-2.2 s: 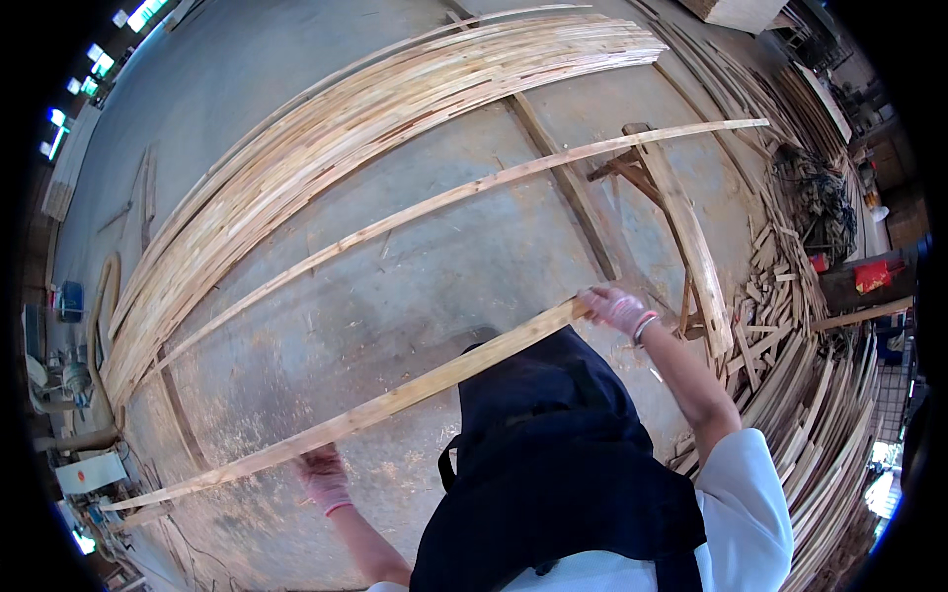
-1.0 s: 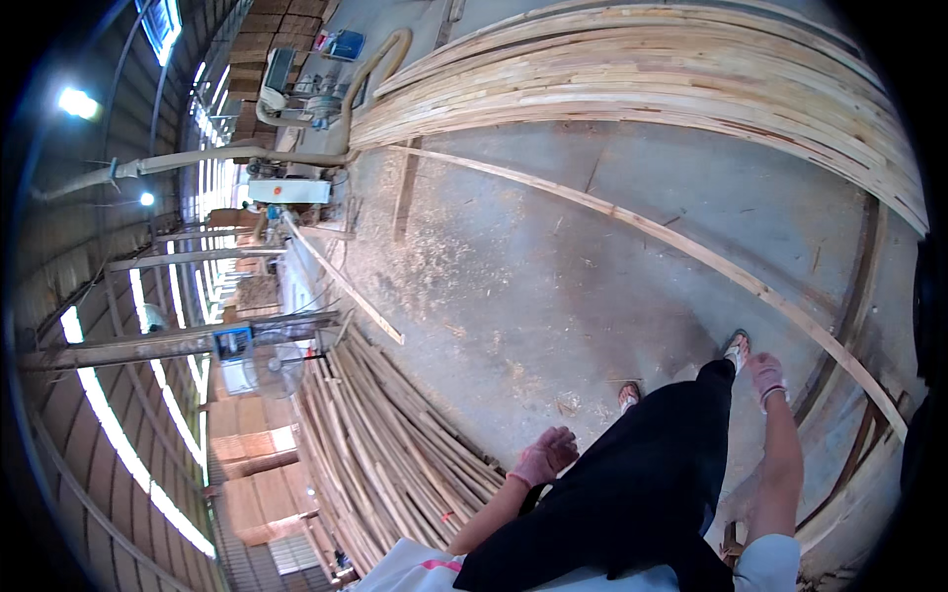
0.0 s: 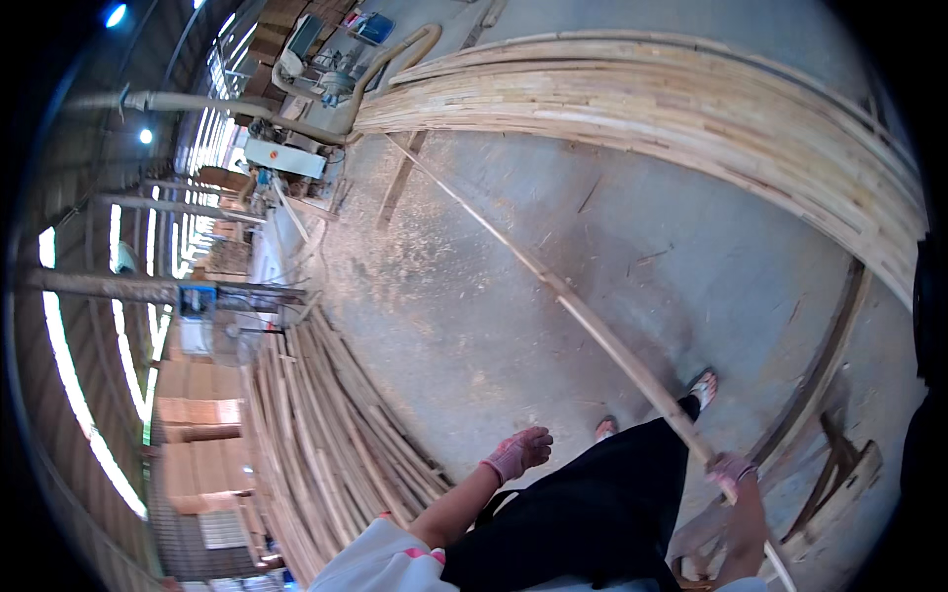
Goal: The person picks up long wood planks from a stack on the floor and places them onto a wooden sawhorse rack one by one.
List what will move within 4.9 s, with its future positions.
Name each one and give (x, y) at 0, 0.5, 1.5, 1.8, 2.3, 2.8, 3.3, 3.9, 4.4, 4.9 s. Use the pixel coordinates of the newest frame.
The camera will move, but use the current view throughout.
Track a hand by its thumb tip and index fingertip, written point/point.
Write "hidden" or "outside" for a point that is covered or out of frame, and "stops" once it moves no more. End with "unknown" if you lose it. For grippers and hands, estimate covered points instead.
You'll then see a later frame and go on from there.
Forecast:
long wood plank with dark knot: (551, 281) (476, 383) (477, 415) (455, 413) (443, 415) (410, 402) (405, 443) (346, 376) (405, 352) (441, 389)
left hand: (542, 427)/(536, 436) (564, 402)/(576, 409) (582, 427)/(588, 430) (563, 435)/(566, 436) (554, 434)/(555, 439) (602, 504)/(609, 507) (550, 510)/(570, 502) (422, 378)/(437, 376) (373, 323)/(393, 316) (497, 448)/(523, 444)
right hand: (709, 474)/(713, 466) outside/(655, 586) outside outside/(711, 588) (703, 587)/(713, 580) (668, 549)/(681, 541) outside outside (592, 528)/(604, 528) (444, 442)/(454, 424)

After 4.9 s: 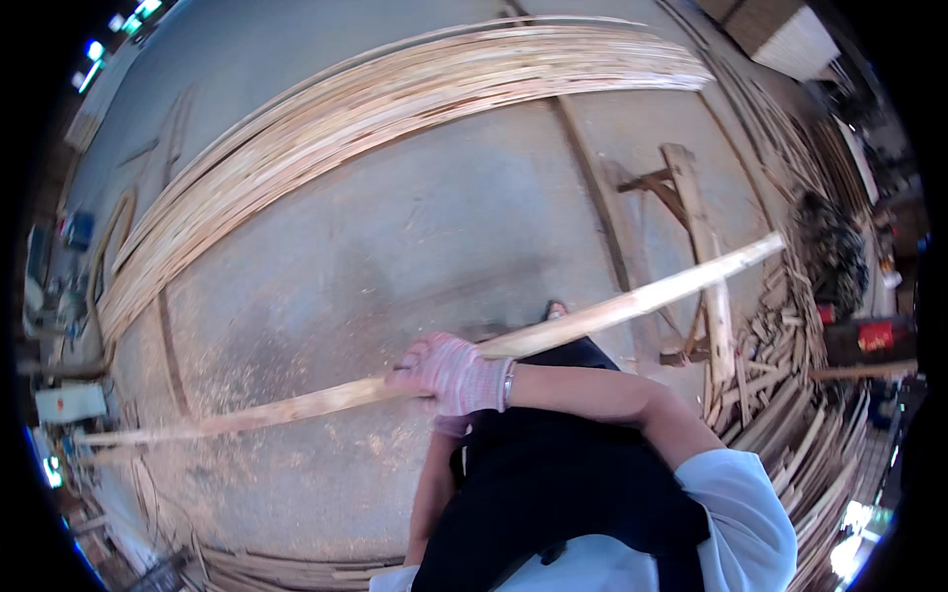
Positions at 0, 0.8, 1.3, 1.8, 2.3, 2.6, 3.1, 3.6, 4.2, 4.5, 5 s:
long wood plank with dark knot: (363, 392) (332, 390) (246, 418) (111, 422) (111, 422) (111, 422) (111, 422) hidden hidden hidden hidden
bundle of long wood planks: hidden hidden hidden hidden hidden hidden hidden hidden (439, 82) (439, 82) (416, 81)
left hand: (464, 367)/(476, 352) (331, 397)/(345, 381) (385, 374)/(391, 363) (412, 397)/(422, 391) (471, 366)/(473, 372) (490, 285)/(494, 288) (467, 231)/(469, 234) (424, 147)/(424, 149) (484, 101)/(479, 112) (481, 98)/(478, 87) (475, 100)/(478, 93)
right hand: (424, 398)/(410, 372) (617, 296)/(616, 302) (537, 354)/(534, 344) (578, 305)/(577, 308) (592, 274)/(591, 276) (611, 246)/(617, 259) (575, 180)/(583, 197) (565, 105)/(571, 121) (550, 91)/(554, 100) (544, 114)/(536, 118) (494, 99)/(489, 107)

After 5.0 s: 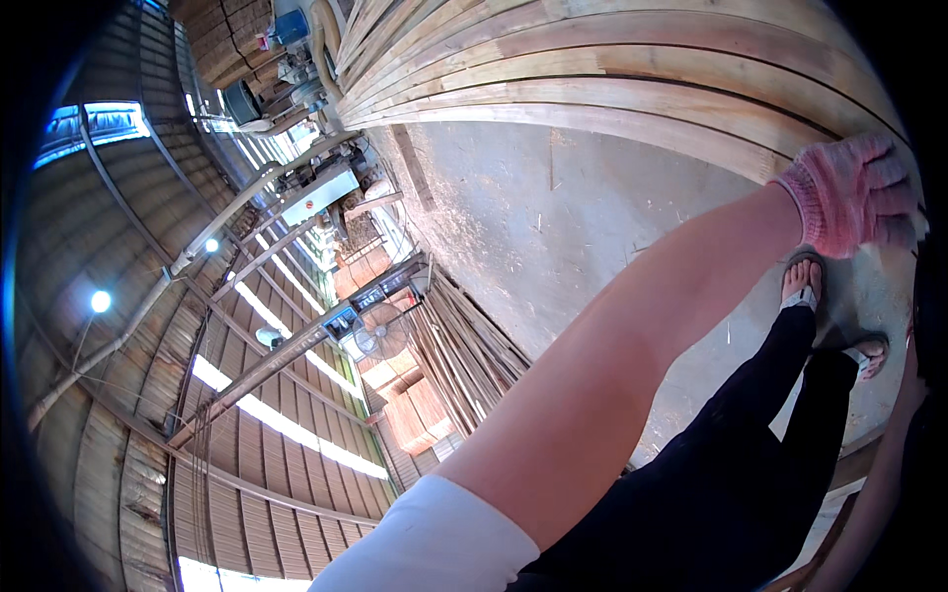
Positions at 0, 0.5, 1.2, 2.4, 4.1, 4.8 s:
bundle of long wood planks: (652, 115) (666, 196) (678, 238) (703, 528) (602, 362) (602, 362)
long thin pale wood plank: hidden hidden hidden hidden (565, 407) (506, 460)
left hand: (865, 245)/(891, 228) (824, 336)/(856, 311) (781, 257)/(751, 248) (687, 438)/(676, 414) (587, 423)/(591, 429) (539, 462)/(547, 475)

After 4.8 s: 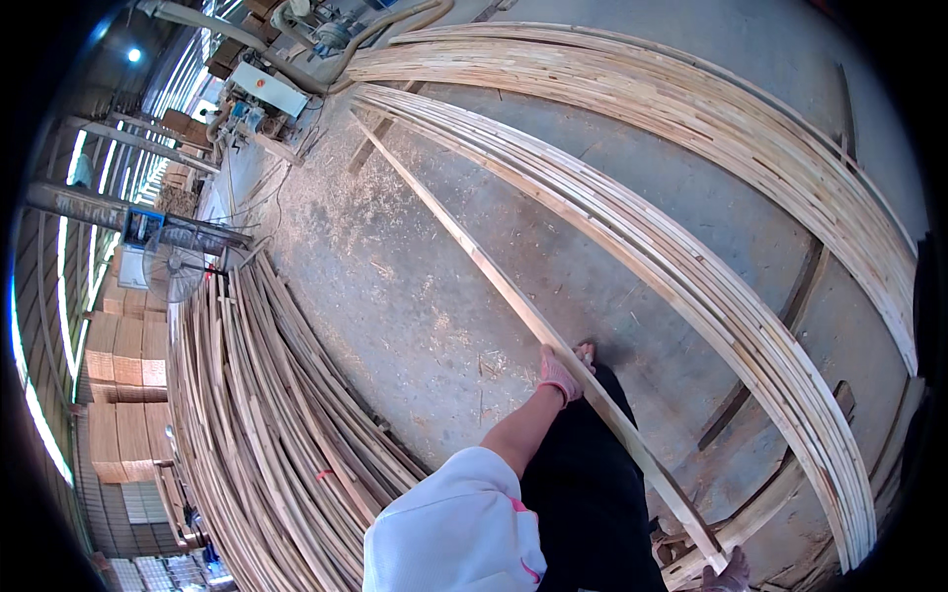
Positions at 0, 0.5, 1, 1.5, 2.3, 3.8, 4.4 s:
long thin pale wood plank: (526, 312) (518, 291) (438, 289) (504, 336) (503, 344) (523, 371) (488, 338)
left hand: (549, 343)/(577, 348) (577, 330)/(586, 341) (515, 330)/(528, 340) (505, 323)/(516, 331) (500, 323)/(513, 325) (514, 354)/(509, 350) (491, 318)/(507, 325)
right hand: (711, 566)/(738, 547) (762, 562)/(771, 553) (738, 525)/(747, 516) (713, 514)/(720, 510) (687, 506)/(695, 508) (680, 513)/(685, 512) (680, 512)/(683, 511)

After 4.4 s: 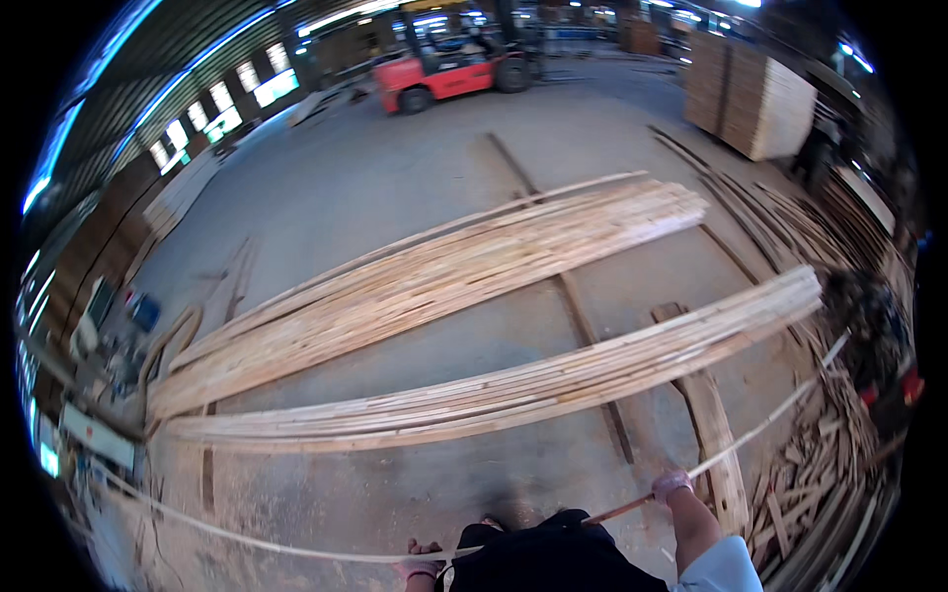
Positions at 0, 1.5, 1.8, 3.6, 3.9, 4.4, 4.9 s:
long thin pale wood plank: (407, 558) (390, 563) (387, 563) (237, 528) (222, 507) (178, 533) (194, 554)
left hand: (400, 548)/(414, 542) (395, 559)/(415, 544) (394, 559)/(414, 544) (265, 518)/(276, 512) (224, 509)/(235, 502) (376, 516)/(392, 518) (366, 519)/(381, 517)
right hand: (658, 495)/(661, 492) (661, 495)/(662, 491) (662, 494)/(662, 491) (698, 397)/(705, 382) (589, 431)/(608, 432) (391, 510)/(411, 511) (431, 540)/(440, 531)

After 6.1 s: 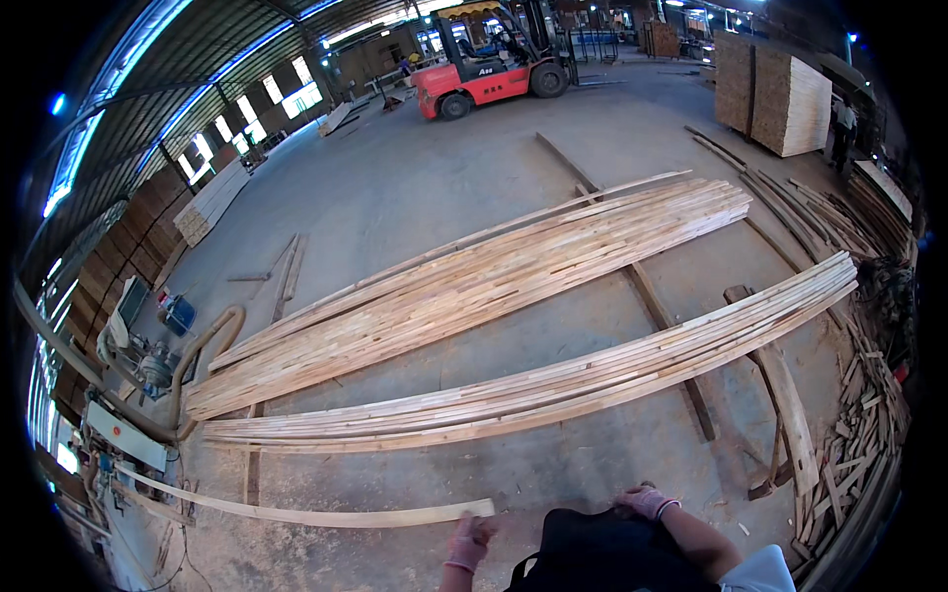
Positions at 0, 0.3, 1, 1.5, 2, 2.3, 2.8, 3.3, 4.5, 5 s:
long thin pale wood plank: (289, 515) (253, 514) (172, 489) (172, 489) (172, 489) (172, 489) (172, 489) hidden hidden hidden
left hand: (465, 514)/(477, 515) (401, 533)/(418, 527) (497, 550)/(516, 554) (506, 536)/(510, 547) (510, 541)/(512, 552) (502, 539)/(501, 552) (508, 539)/(521, 545) (509, 541)/(514, 547) (513, 543)/(519, 549) (518, 540)/(520, 546)
right hand: (619, 505)/(616, 505) (636, 486)/(635, 489) (630, 492)/(638, 501) (633, 492)/(640, 509) stops

